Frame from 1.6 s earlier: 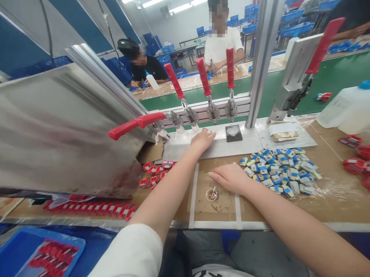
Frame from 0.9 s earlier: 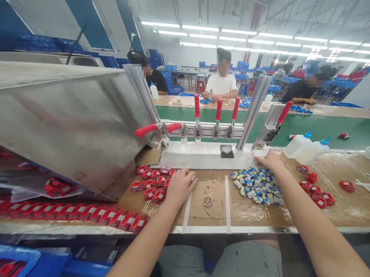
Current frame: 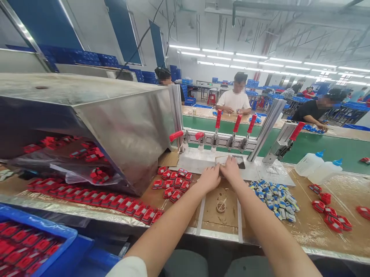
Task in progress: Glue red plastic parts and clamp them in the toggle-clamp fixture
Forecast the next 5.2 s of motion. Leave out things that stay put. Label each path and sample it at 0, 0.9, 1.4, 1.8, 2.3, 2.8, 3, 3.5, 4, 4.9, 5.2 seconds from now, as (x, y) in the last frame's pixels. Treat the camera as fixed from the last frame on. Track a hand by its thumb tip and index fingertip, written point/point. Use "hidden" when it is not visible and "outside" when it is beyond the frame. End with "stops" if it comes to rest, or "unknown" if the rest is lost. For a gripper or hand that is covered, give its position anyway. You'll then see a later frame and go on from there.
red toggle clamp handle: (238, 123) (238, 124) (231, 152) (230, 156) (230, 156) (230, 156) (230, 156) (230, 156) (229, 156) (237, 122) (237, 122)
red toggle clamp handle: (252, 124) (252, 124) (252, 124) (252, 124) (257, 135) (244, 157) (244, 157) (248, 158) (253, 150) (252, 124) (252, 124)
small white clamp tip cap: hidden hidden hidden hidden hidden (206, 182) (205, 181) (198, 181) (198, 183) (199, 186) (199, 186)
left hand: (219, 177)/(219, 165) (224, 166)/(224, 161) (215, 172)/(215, 159) (204, 191)/(208, 187) (202, 193)/(209, 187) (203, 192)/(209, 188) (203, 192)/(209, 188) (206, 191)/(210, 186) (236, 166)/(235, 164) (235, 150)/(234, 148) (204, 189)/(202, 181)
right hand: (221, 165)/(228, 158) (233, 116)/(232, 116) (226, 167)/(220, 169) (253, 156)/(251, 154) (251, 133)/(252, 131) (243, 172)/(241, 177) (252, 161)/(246, 167) (250, 147)/(249, 156) (250, 151)/(248, 144) (248, 175)/(251, 176) (237, 193)/(238, 197)

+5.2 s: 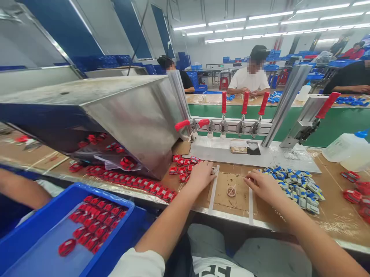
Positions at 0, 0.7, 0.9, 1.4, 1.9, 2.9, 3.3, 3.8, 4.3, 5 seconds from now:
red plastic toy shell: hidden hidden hidden (238, 144) (238, 142) (236, 143) (236, 143) (236, 143) (241, 147) (228, 168)
blue and grey plastic insert: hidden hidden hidden (255, 168) (248, 143) (240, 140) (240, 140) (239, 139) (251, 143) (246, 172)
left hand: (214, 174)/(212, 167) (203, 167)/(207, 162) (204, 164)/(211, 157) (239, 146)/(241, 139) (240, 146)/(239, 140) (240, 147)/(239, 141) (239, 146)/(238, 140) (238, 145)/(238, 141) (240, 150)/(243, 144) (229, 173)/(230, 164)
right hand: (246, 178)/(248, 182) (257, 176)/(258, 176) (261, 183)/(264, 181) (252, 168)/(253, 166) (245, 145)/(244, 142) (239, 142)/(241, 138) (238, 142)/(243, 135) (238, 141)/(243, 133) (248, 146)/(250, 140) (233, 187)/(240, 194)

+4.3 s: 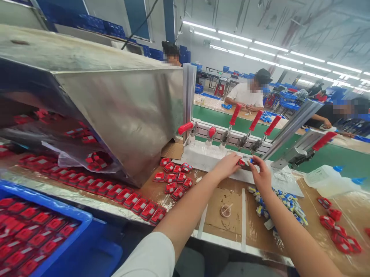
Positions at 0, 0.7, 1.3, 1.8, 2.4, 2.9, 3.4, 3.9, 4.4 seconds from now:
red plastic toy shell: (241, 162) (224, 183) (226, 186) stops
blue and grey plastic insert: (252, 161) (243, 191) (243, 191) (243, 191) (243, 191) (243, 191) (243, 191) hidden hidden
thin glue applicator stick: (228, 209) (228, 208) (237, 200) (237, 188) (237, 191) (236, 191) (231, 205) (235, 190) (236, 191)
left hand: (240, 166)/(243, 160) (225, 189)/(226, 179) (227, 192)/(228, 180) (229, 195)/(229, 182) stops
right hand: (250, 164)/(251, 157) (228, 207)/(235, 215) (238, 200)/(246, 208) (241, 187)/(243, 197) (242, 189)/(246, 199) (241, 191)/(245, 201) (234, 205)/(243, 211) (240, 187)/(242, 198) (241, 189)/(245, 199)

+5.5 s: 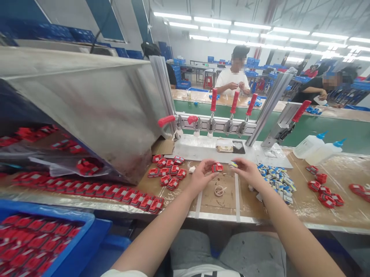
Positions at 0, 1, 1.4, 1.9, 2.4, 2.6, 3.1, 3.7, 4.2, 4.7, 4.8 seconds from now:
red toggle clamp handle: (235, 102) (235, 102) (235, 102) (235, 102) (237, 121) (234, 133) (232, 136) (235, 135) (232, 136) stops
red plastic toy shell: (217, 168) (223, 179) (227, 152) (223, 140) stops
blue and grey plastic insert: (232, 164) (229, 173) hidden hidden hidden hidden hidden hidden hidden hidden hidden
left hand: (219, 174)/(215, 163) (231, 182)/(224, 167) (229, 158)/(228, 145) (227, 144)/(225, 139) (228, 143)/(226, 137) (228, 142)/(226, 137) (228, 143)/(226, 136) (228, 142)/(226, 136) (228, 142)/(226, 137) (227, 143)/(226, 137) (228, 146)/(226, 137)
right hand: (232, 168)/(230, 162) (231, 184)/(226, 167) (226, 149)/(228, 148) (233, 113)/(236, 109) (228, 118)/(231, 122) (226, 132)/(229, 133) (228, 136)/(228, 137) (229, 130)/(230, 138) (227, 134)/(230, 141) stops

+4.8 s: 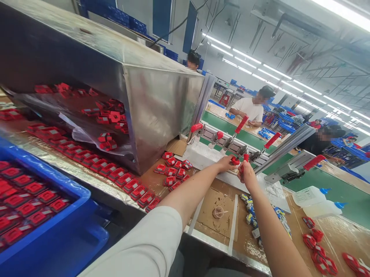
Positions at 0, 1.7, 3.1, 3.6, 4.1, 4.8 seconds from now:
red plastic toy shell: hidden hidden (170, 227) (202, 230) (232, 189) (232, 188)
left hand: (236, 168)/(236, 159) (235, 170)/(234, 157) (160, 210)/(156, 205) (185, 210)/(190, 199) (231, 193)/(231, 185) (229, 198)/(232, 186)

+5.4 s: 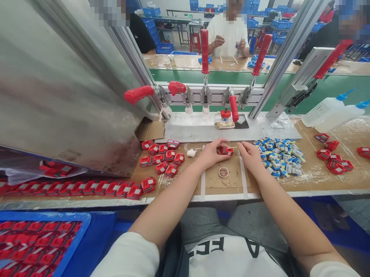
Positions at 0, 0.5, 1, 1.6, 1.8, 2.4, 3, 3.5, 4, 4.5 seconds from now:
red plastic toy shell: (225, 150) (225, 150) (225, 149) (225, 149) (225, 150) (225, 149) (224, 145) (227, 143) (229, 143) (231, 151)
blue and grey plastic insert: (248, 146) (248, 146) (248, 146) (248, 146) (248, 146) (248, 146) (248, 145) (243, 138) (240, 140) hidden
thin glue applicator stick: (234, 147) (235, 149) (225, 170) (233, 149) (232, 150) (233, 157) (225, 170) stops
left hand: (230, 158)/(229, 144) (230, 158)/(228, 144) (228, 157)/(229, 145) (229, 157)/(229, 146) (229, 157)/(229, 146) (228, 156)/(228, 145) (230, 151)/(226, 141) (231, 151)/(228, 139) (231, 148)/(229, 137) (232, 144)/(235, 145)
right hand: (237, 143)/(245, 153) (240, 147)/(249, 156) (229, 166)/(239, 171) (238, 146)/(243, 157) (237, 147)/(245, 156) (236, 154)/(246, 162) (247, 147)/(248, 143) (243, 142)/(238, 136) (240, 146)/(237, 139) (246, 153)/(234, 149)

